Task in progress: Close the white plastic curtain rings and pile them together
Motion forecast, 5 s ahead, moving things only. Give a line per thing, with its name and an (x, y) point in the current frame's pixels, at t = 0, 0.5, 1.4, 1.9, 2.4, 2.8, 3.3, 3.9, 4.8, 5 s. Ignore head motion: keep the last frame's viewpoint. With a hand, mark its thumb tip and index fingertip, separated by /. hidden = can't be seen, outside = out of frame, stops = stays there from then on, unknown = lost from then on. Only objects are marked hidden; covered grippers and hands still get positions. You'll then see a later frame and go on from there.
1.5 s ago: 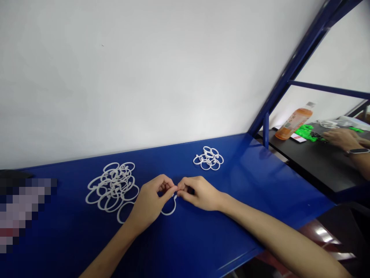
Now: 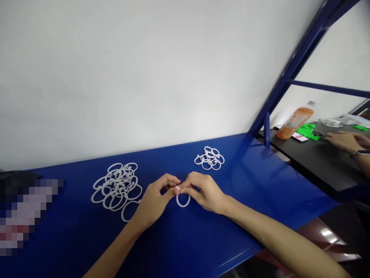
white plastic curtain ring: (183, 198) (183, 177) (197, 155) (197, 153) (197, 153) (197, 153) (197, 153) (197, 153) hidden hidden
white plastic curtain ring: hidden hidden (142, 169) (173, 181) (166, 177) (170, 180) (176, 183) (178, 198) (196, 152) (204, 150)
white plastic curtain ring: hidden hidden hidden (179, 185) (180, 194) stops
left hand: (179, 186)/(178, 185) (170, 180)/(172, 174) (144, 172)/(148, 164) (169, 179)/(171, 173) (162, 173)/(162, 169) (172, 182)/(172, 173) (176, 182)/(175, 173) (176, 188)/(173, 182) (176, 188)/(175, 178) (180, 196)/(180, 182)
right hand: (181, 189)/(179, 189) (189, 168)/(188, 169) (189, 164)/(186, 163) (177, 183)/(175, 178) (177, 186)/(174, 176) (178, 183)/(178, 177) (182, 179)/(178, 177) (181, 191)/(176, 194) (202, 155)/(201, 156) (209, 151)/(209, 152)

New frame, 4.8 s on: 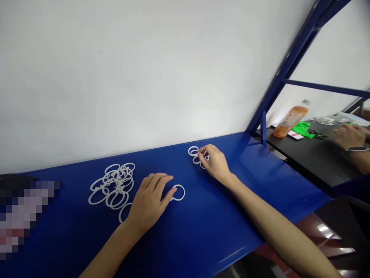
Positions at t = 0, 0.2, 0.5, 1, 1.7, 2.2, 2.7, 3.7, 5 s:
white plastic curtain ring: (194, 151) (202, 150) (201, 151) hidden hidden hidden hidden hidden hidden
white plastic curtain ring: (178, 193) (178, 193) (176, 190) (178, 187) (178, 192) (179, 196) (213, 150) hidden hidden
left hand: (174, 188)/(173, 178) (178, 196)/(178, 182) (176, 196)/(178, 183) (177, 194)/(179, 181) (169, 184)/(174, 184) (169, 186)/(174, 185) (143, 176)/(142, 171) (148, 177)/(147, 168) (170, 186)/(173, 176)
right hand: (200, 154)/(199, 155) (207, 150)/(207, 152) (206, 150)/(206, 151) (182, 185)/(176, 180) (179, 187)/(177, 188) (179, 191)/(176, 194) (211, 148)/(207, 148) (206, 150)/(206, 150) (184, 179)/(177, 172)

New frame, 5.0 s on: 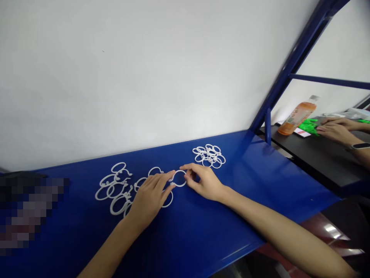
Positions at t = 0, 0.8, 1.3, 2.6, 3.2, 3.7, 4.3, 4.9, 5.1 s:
white plastic curtain ring: (179, 178) (183, 184) (182, 186) (181, 199) (181, 196) (201, 150) (208, 148) hidden hidden
white plastic curtain ring: (155, 174) (155, 174) (155, 174) (155, 174) (155, 174) (155, 174) (156, 176) (173, 180) (180, 189)
left hand: (173, 184)/(176, 175) (101, 164)/(82, 166) (151, 175)/(151, 166) (169, 189)/(176, 193) (167, 187)/(174, 191) (164, 183)/(166, 176) (157, 181)/(159, 176) (170, 184)/(174, 175) (175, 188)/(177, 181)
right hand: (186, 177)/(180, 170) (185, 178)/(185, 180) (184, 179)/(188, 182) (179, 193)/(180, 197) (179, 192)/(178, 192) (205, 150)/(200, 149) (211, 147)/(206, 148) (181, 183)/(176, 175) (182, 182)/(179, 179)

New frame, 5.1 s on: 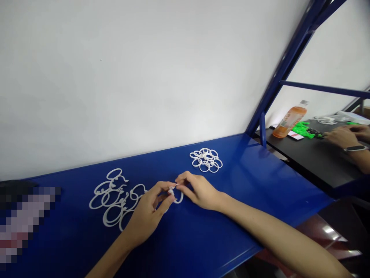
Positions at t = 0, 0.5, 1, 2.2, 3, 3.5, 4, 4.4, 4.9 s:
white plastic curtain ring: (177, 195) (175, 206) (203, 155) hidden hidden hidden hidden hidden hidden
white plastic curtain ring: (162, 205) (162, 205) (162, 205) (173, 196) (172, 209) (192, 174) (204, 171) stops
white plastic curtain ring: (138, 192) (138, 192) (138, 192) (138, 192) (138, 192) (140, 191) (148, 187) (158, 187) (172, 197)
left hand: (172, 194)/(174, 187) (167, 192)/(170, 199) (162, 189)/(162, 185) (170, 195)/(173, 190) (167, 198)/(168, 201) (147, 194)/(152, 183) (152, 188)/(155, 183) (158, 190)/(157, 185) (167, 195)/(166, 195)
right hand: (179, 188)/(176, 185) (178, 200)/(176, 203) (203, 154)/(201, 154) (176, 196)/(171, 187) (175, 204)/(172, 209) (193, 169)/(192, 170) (207, 166)/(206, 166) (203, 166)/(200, 164) (174, 200)/(169, 191)

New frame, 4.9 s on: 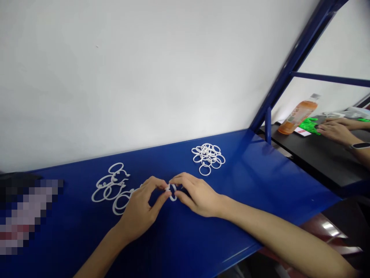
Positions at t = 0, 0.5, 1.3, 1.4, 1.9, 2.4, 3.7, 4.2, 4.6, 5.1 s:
white plastic curtain ring: (173, 192) (177, 202) (195, 170) (197, 163) (188, 164) (191, 167) stops
white plastic curtain ring: hidden hidden hidden hidden hidden (150, 183) (174, 200) (175, 203) (179, 190) (178, 188)
white plastic curtain ring: hidden hidden hidden hidden (139, 194) (155, 188) (170, 204) (172, 207) (176, 197) (167, 189)
left hand: (169, 190)/(167, 190) (172, 192)/(166, 191) (156, 184)/(153, 177) (150, 186)/(149, 179) (142, 187)/(147, 183) (151, 180)/(152, 180) (169, 191)/(170, 202) (168, 194)/(169, 207) (178, 205)/(177, 187) (174, 194)/(168, 181)
right hand: (175, 196)/(170, 187) (177, 195)/(174, 196) (194, 166)/(191, 167) (200, 160)/(197, 161) (190, 171)/(188, 166) (190, 175)/(191, 172) (178, 195)/(171, 196) (180, 197)/(173, 200) (181, 186)/(176, 184) (181, 187)/(176, 184)

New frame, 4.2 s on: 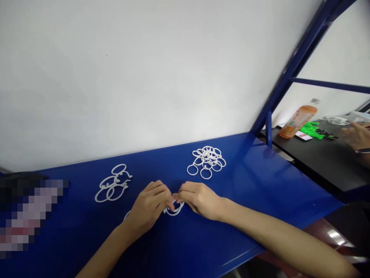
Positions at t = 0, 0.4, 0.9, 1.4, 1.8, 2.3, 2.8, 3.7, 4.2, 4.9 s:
white plastic curtain ring: (176, 205) (180, 192) (179, 189) (183, 183) (187, 175) (197, 166) (197, 170) (197, 170) (197, 170) hidden
white plastic curtain ring: (173, 208) (177, 199) (168, 190) (174, 195) (172, 193) (170, 190) (170, 190) (184, 181) (180, 204) (201, 160)
white plastic curtain ring: hidden hidden hidden (169, 201) (170, 202) (165, 199) (166, 197) (168, 187) (168, 187) (170, 190)
left hand: (169, 196)/(169, 209) (179, 207)/(178, 189) (175, 195)/(169, 183) (172, 202)/(175, 173) (171, 201)/(174, 173) (168, 199)/(177, 177) (170, 196)/(176, 177) (170, 194)/(167, 184) (170, 193)/(173, 194) (173, 195)/(173, 181)
right hand: (180, 198)/(174, 202) (182, 187)/(177, 186) (182, 188)/(177, 186) (185, 180)/(182, 178) (189, 171)/(187, 172) (199, 161)/(195, 160) (194, 165)/(192, 165) (185, 177)/(182, 177) (179, 197)/(174, 202) (200, 158)/(198, 157)

